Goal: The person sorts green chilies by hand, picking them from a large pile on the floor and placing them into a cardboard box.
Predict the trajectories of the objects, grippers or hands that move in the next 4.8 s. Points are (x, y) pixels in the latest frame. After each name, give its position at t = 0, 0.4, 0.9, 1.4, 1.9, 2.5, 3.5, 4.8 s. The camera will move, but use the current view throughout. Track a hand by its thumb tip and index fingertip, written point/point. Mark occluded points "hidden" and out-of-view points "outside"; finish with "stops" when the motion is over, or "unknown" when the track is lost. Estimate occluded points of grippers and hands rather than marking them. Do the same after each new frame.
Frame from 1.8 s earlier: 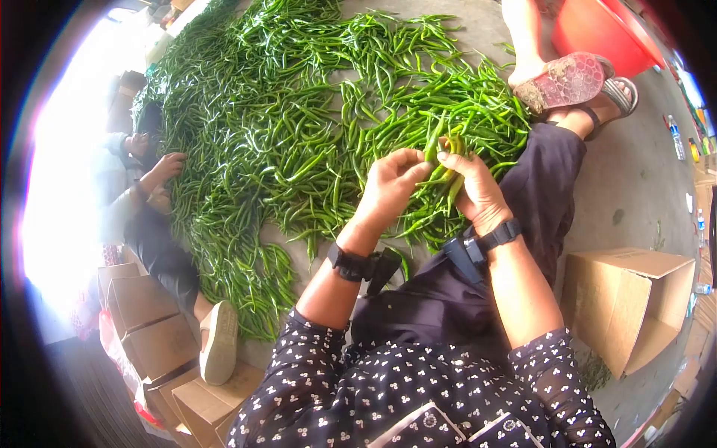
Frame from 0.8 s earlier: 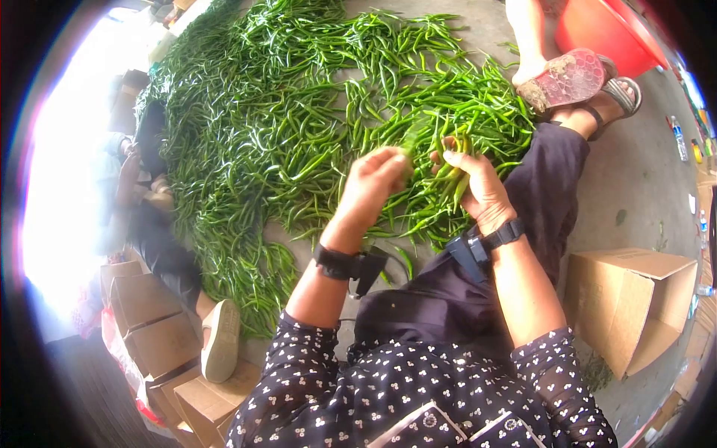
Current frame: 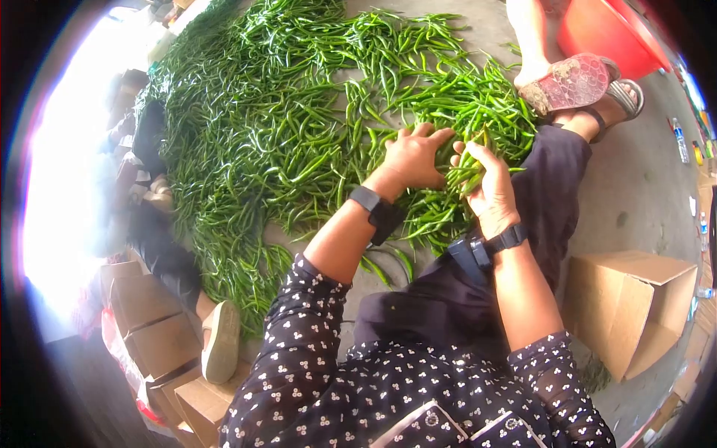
bunch of green chilies: (469, 168) (472, 168) (472, 171) (467, 170) (465, 175) (458, 180) (457, 180) (451, 188)
left hand: (439, 183)/(451, 132) (437, 179)/(446, 137) (381, 144)/(377, 116) (235, 153)/(212, 143) (410, 136)/(416, 131) (440, 153)/(434, 143) (341, 140)/(329, 137) (402, 146)/(392, 136)
right hand: (473, 144)/(468, 140) (475, 144)/(471, 140) (477, 147)/(473, 144) (469, 147)/(463, 143) (467, 148)/(463, 144) (456, 155)/(452, 148) (458, 154)/(451, 152) (443, 166)/(442, 159)

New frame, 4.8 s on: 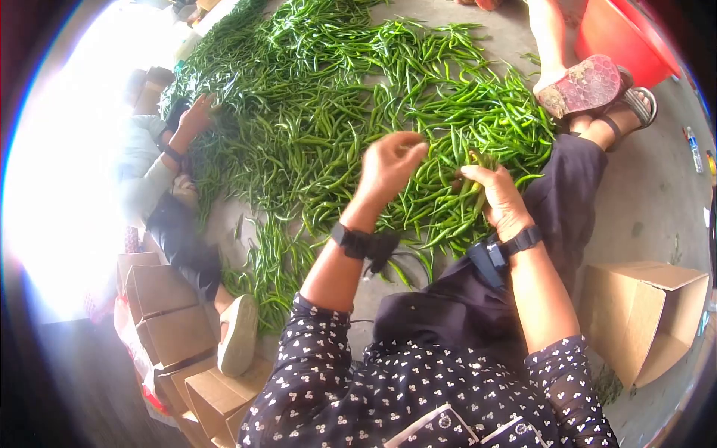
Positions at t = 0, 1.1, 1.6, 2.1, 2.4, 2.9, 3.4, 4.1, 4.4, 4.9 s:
handful of green chilies: hidden hidden (362, 190) (339, 139) hidden hidden hidden hidden hidden hidden
left hand: (427, 149)/(417, 140) (355, 220)/(377, 178) (357, 214)/(382, 183) (326, 169)/(331, 142) (237, 108)/(226, 83) (374, 181)/(363, 172) (423, 191)/(430, 196) (450, 212)/(456, 162) (438, 259)/(459, 211) (433, 211)/(454, 190)

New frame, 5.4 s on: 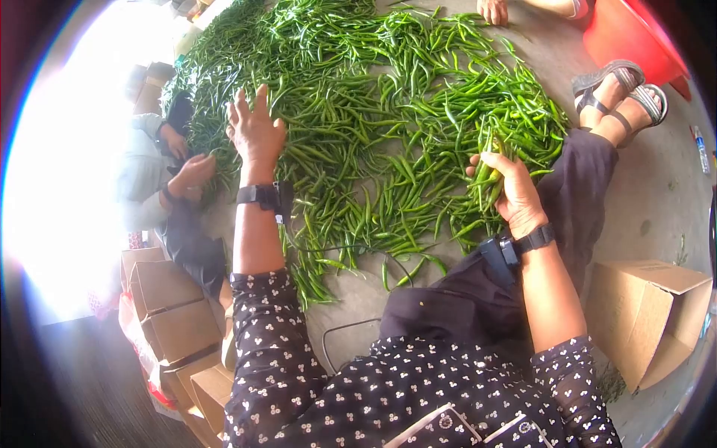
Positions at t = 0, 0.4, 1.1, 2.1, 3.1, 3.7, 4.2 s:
left hand: (276, 115)/(265, 87) (351, 152)/(357, 114) (243, 165)/(224, 151) (326, 260)/(282, 240) (238, 135)/(223, 132) (266, 157)/(256, 149) (280, 150)/(256, 138)

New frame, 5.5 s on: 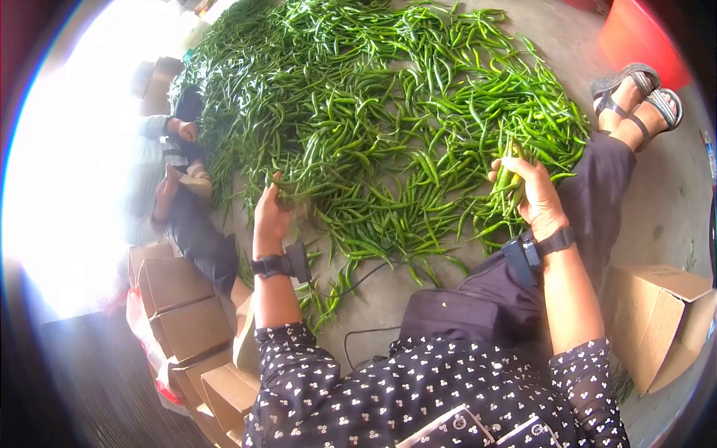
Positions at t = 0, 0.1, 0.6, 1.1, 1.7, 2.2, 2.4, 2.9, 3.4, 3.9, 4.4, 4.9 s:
bunch of green chilies: (509, 179) (508, 180) (509, 183) (506, 183) (615, 233) (676, 328) hidden hidden hidden hidden hidden hidden
left hand: (277, 186)/(283, 173) (273, 185)/(275, 174) (339, 172)/(342, 164) (497, 163)/(491, 153) (523, 178)/(530, 164) (457, 189)/(458, 181) (464, 202)/(464, 190) (414, 243)/(424, 226) (521, 237)/(539, 233) (435, 152)/(453, 143) (446, 143)/(457, 135) (443, 137)/(440, 129)
right hand: (508, 158)/(504, 155) (507, 158)/(504, 155) (507, 161)/(503, 157) (518, 161)/(512, 156) (632, 241)/(635, 213) unknown

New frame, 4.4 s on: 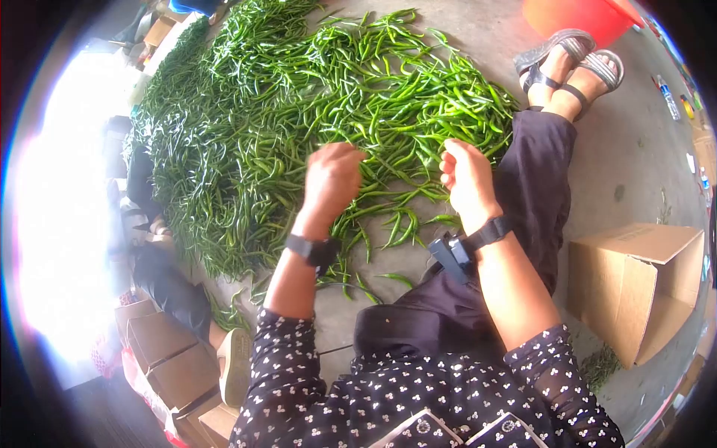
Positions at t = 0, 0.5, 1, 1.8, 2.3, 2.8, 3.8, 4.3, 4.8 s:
left hand: (353, 166)/(363, 156) (347, 162)/(345, 154) (398, 171)/(400, 154) (389, 195)/(369, 154) (386, 216)/(375, 169) (373, 212)/(373, 169) (305, 266)/(298, 228) (290, 242)/(295, 245) (386, 197)/(391, 175)
right hand: (449, 141)/(445, 142) (409, 160)/(404, 160) (442, 150)/(430, 152) (418, 159)/(421, 167) (414, 160)/(418, 169) (417, 161)/(420, 167) (411, 167)/(414, 174) (387, 198)/(380, 178) (392, 190)/(386, 187)

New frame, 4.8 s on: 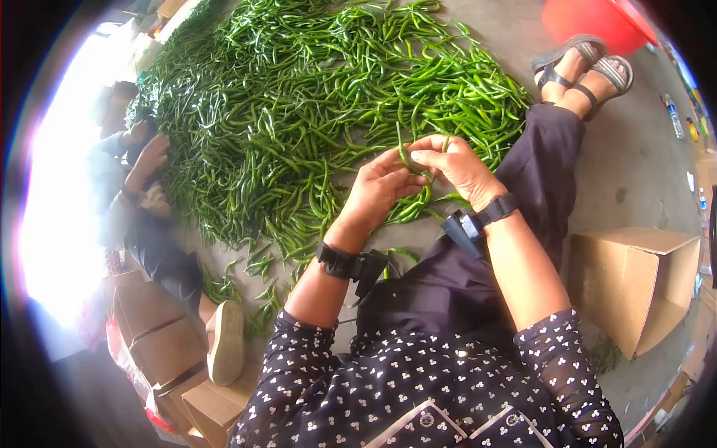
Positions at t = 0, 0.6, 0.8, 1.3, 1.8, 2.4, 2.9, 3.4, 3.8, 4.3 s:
curved green chili: (407, 159) (425, 139) (431, 134) hidden hidden hidden hidden hidden hidden hidden
handful of green chilies: hidden hidden hidden hidden hidden hidden hidden hidden (483, 95) (409, 92)
left hand: (408, 163)/(412, 145) (419, 159)/(422, 149) (418, 152)/(425, 148) (417, 119)/(417, 113) (444, 94)/(429, 52) (423, 130)/(441, 95) (288, 100)/(285, 68) (490, 124)/(526, 97) (497, 121)/(514, 104) (407, 111)/(390, 77)
right hand: (415, 157)/(407, 155) (438, 126)/(427, 123) (444, 123)/(432, 120) (457, 117)/(449, 117) (468, 117)/(470, 108) (466, 120)/(467, 113) (468, 121)/(469, 115) (495, 121)/(498, 115) (497, 114)/(496, 110) (486, 120)/(488, 116)

